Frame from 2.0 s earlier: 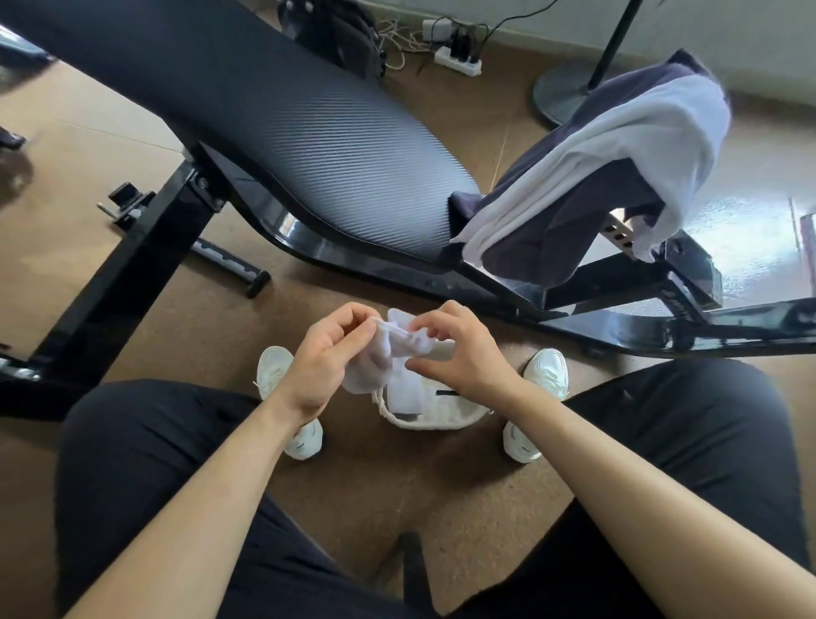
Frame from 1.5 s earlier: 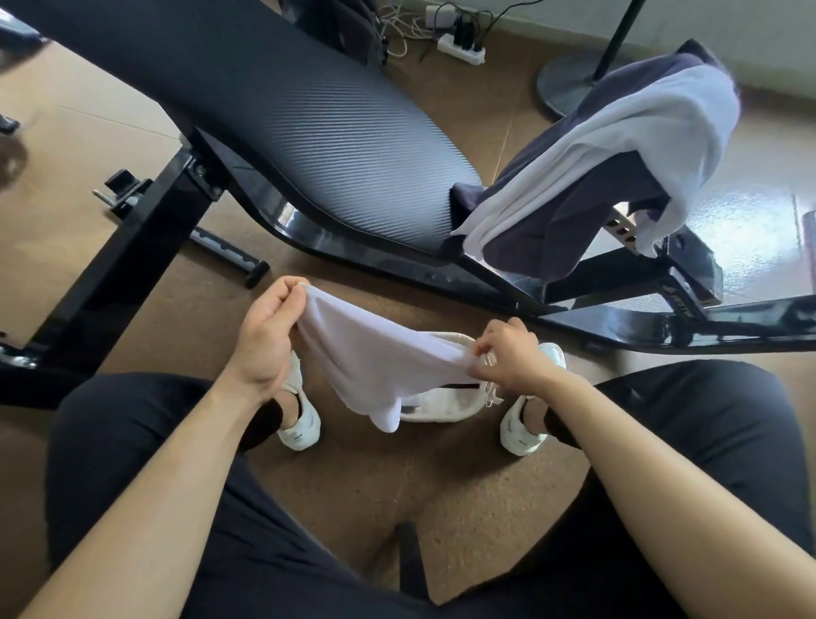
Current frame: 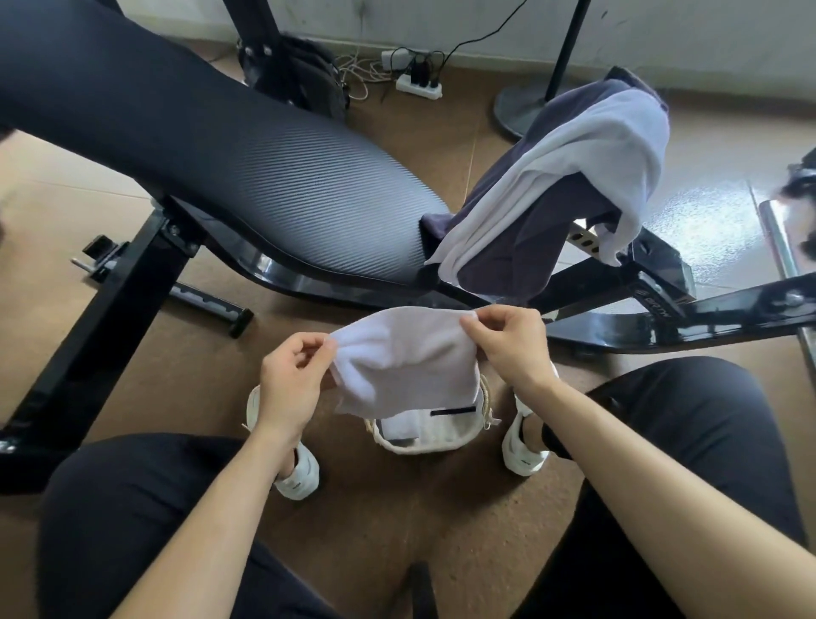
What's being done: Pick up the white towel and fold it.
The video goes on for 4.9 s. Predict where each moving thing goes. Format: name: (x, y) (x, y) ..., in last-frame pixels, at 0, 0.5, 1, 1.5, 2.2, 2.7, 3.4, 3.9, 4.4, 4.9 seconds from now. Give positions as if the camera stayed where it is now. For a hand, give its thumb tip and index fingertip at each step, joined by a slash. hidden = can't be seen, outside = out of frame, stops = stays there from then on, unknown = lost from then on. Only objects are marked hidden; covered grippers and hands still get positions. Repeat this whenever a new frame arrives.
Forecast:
white towel: (405, 360) (397, 387) (384, 377) (380, 398) (399, 391) (408, 380) (390, 384) (357, 368) (368, 358) (378, 358)
left hand: (328, 343)/(332, 341) (388, 365)/(391, 356) (378, 366)/(372, 359) (346, 365)/(347, 355) (340, 370)/(341, 366) (407, 389)/(393, 357) (371, 344)/(374, 340) (268, 312)/(277, 326) (259, 335)/(266, 356) (282, 334)/(285, 335)
right hand: (465, 316)/(461, 326) (401, 360)/(396, 352) (413, 361)/(398, 345) (429, 359)/(434, 357) (435, 354)/(426, 352) (411, 364)/(410, 350) (418, 401)/(424, 389) (449, 392)/(449, 384) (470, 327)/(475, 318) (477, 321)/(475, 315)

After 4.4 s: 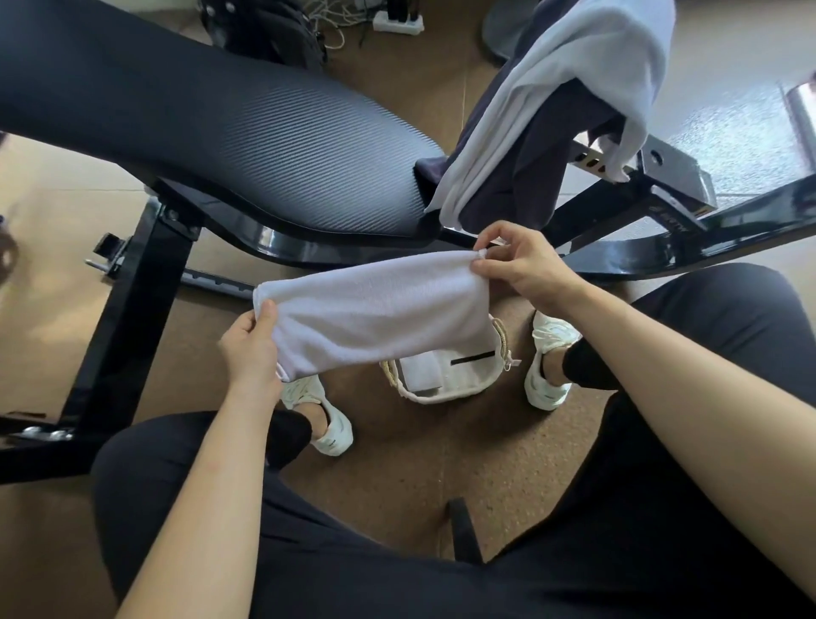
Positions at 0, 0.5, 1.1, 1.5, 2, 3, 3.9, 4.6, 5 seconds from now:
white towel: (376, 310) (386, 309) (410, 324) (393, 319) (380, 298) (396, 307) (384, 318) (435, 341) (453, 348)
left hand: (268, 302)/(278, 321) (289, 297)/(292, 299) (389, 309)/(385, 299) (377, 301)/(364, 287) (333, 288)/(327, 277) (388, 332)/(359, 268) (403, 322)/(365, 275) (435, 346)/(418, 318) (412, 369)/(412, 350)
right hand: (473, 265)/(478, 256) (481, 259)/(479, 254) (421, 288)/(416, 281) (425, 304)/(397, 286) (413, 314)/(412, 248) (435, 323)/(403, 270) (416, 337)/(396, 293) (436, 365)/(422, 309) (454, 365)/(448, 326)

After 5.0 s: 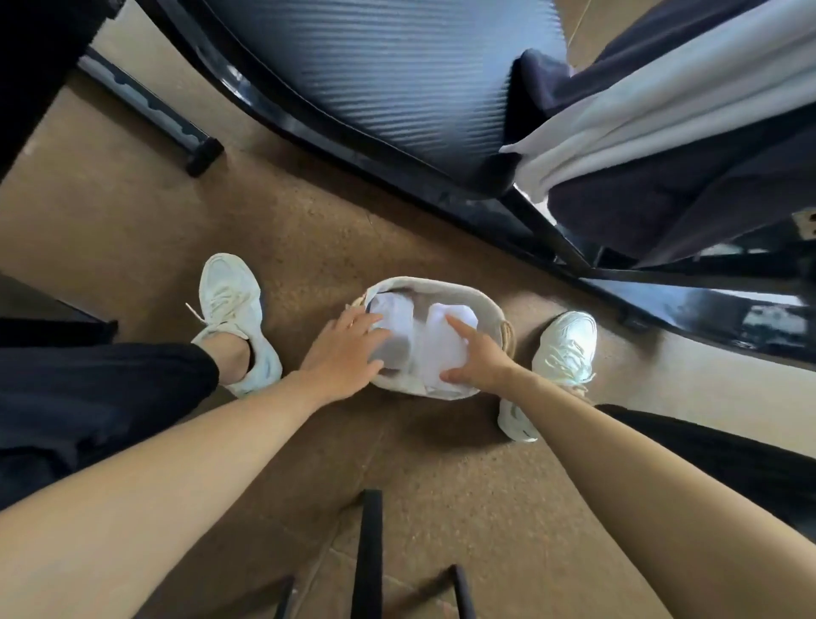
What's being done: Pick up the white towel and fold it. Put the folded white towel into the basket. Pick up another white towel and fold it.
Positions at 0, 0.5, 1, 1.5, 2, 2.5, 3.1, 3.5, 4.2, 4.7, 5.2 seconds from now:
white towel: (445, 345) (430, 327) (427, 330) (431, 329) (448, 353) stops
white towel: (682, 100) (682, 100) (682, 100) (682, 100) (682, 100) (682, 100) (754, 108) (524, 324) (362, 393) (386, 364) (368, 413)
left hand: (384, 356)/(393, 327) (391, 364)/(392, 326) (389, 365)/(379, 328) (385, 358)/(386, 333) (428, 324)/(431, 298) outside outside outside (234, 471)/(235, 495) (213, 415)/(216, 435) (369, 555)/(376, 546)
right hand: (438, 371)/(450, 312) (424, 353)/(430, 309) (421, 362)/(419, 311) (420, 364)/(419, 308) (509, 324)/(504, 318) outside outside outside (494, 561)/(525, 563) (552, 453)/(557, 450) (395, 544)/(395, 549)

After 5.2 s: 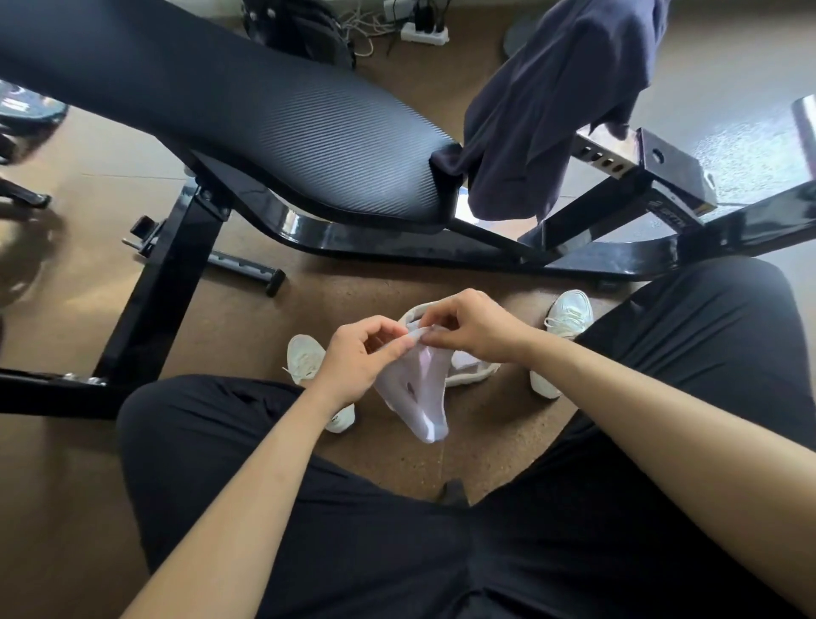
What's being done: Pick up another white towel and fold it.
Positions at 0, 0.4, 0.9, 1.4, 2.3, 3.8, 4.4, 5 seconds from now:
white towel: (418, 380) (439, 334) (442, 322) (416, 342) (428, 364) (407, 322) (421, 325) (426, 297)
left hand: (410, 341)/(412, 337) (375, 351)/(376, 360) (345, 327)/(342, 346) (371, 315)/(377, 314) (417, 329)/(419, 311) (324, 310)/(319, 293) (319, 310)/(322, 303) (355, 298)/(356, 296)
right hand: (421, 338)/(423, 341) (492, 263)/(491, 268) (529, 250)/(525, 253) (474, 313)/(456, 294) (407, 320)/(425, 319) (493, 286)/(506, 280) (502, 276)/(512, 285) (487, 255)/(487, 255)

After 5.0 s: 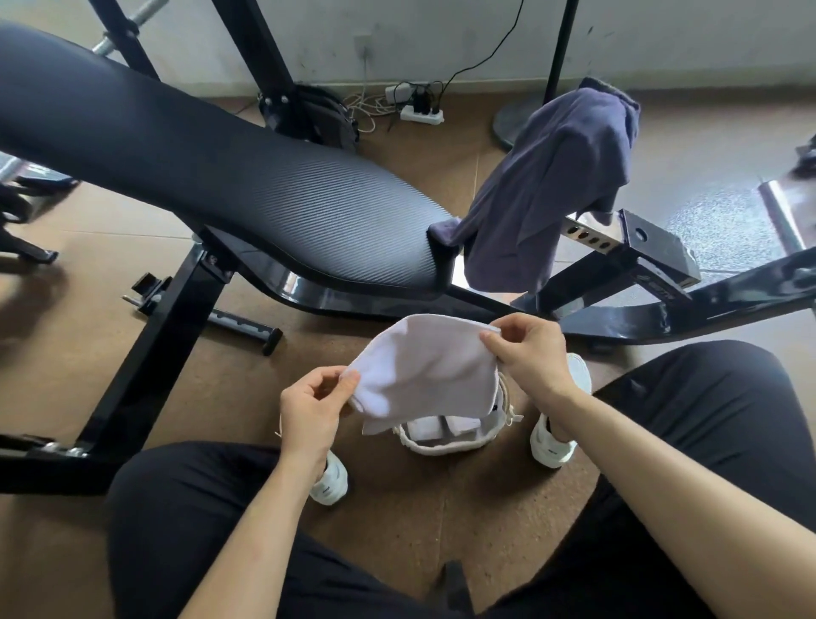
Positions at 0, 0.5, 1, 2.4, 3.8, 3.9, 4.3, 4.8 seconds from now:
white towel: (423, 368) (422, 419) (412, 387) (406, 407) (374, 385) (374, 385) (397, 401) (413, 391)
left hand: (353, 374)/(354, 372) (406, 383)/(406, 370) (384, 384)/(386, 371) (384, 366)/(384, 364) (269, 373)/(280, 381) (276, 374)/(283, 378) (323, 377)/(320, 370) (401, 383)/(395, 368)
right hand: (484, 332)/(484, 332) (414, 380)/(410, 375) (434, 374)/(431, 331) (421, 418)/(419, 405) (475, 347)/(470, 337) (476, 346)/(472, 342) (463, 345)/(458, 348) (420, 363)/(414, 357)

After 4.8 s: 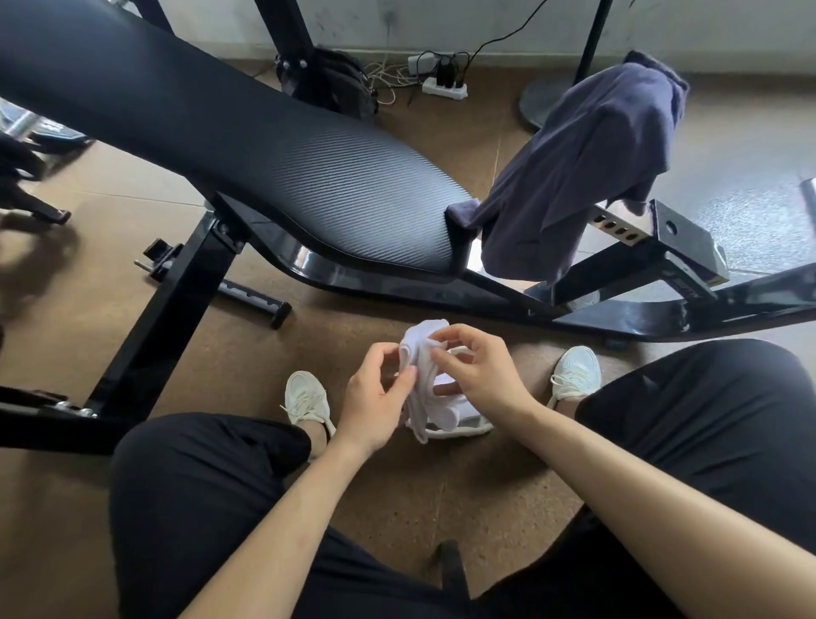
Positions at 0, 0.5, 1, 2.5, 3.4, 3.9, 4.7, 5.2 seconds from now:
white towel: (425, 376) (392, 345) (379, 343) (390, 349) (397, 336) (395, 338) (420, 359) (427, 369)
left hand: (412, 367)/(407, 352) (361, 336)/(352, 327) (337, 329)/(338, 317) (346, 329)/(351, 320) (368, 352)/(361, 325) (369, 349)/(357, 321) (392, 376)/(401, 334) (421, 394)/(409, 341)
right hand: (433, 349)/(427, 342) (442, 378)/(438, 351) (430, 365)/(432, 341) (432, 378)/(414, 326) (453, 362)/(434, 324) (459, 347)/(468, 346) (455, 372)/(427, 321) (448, 392)/(429, 325)

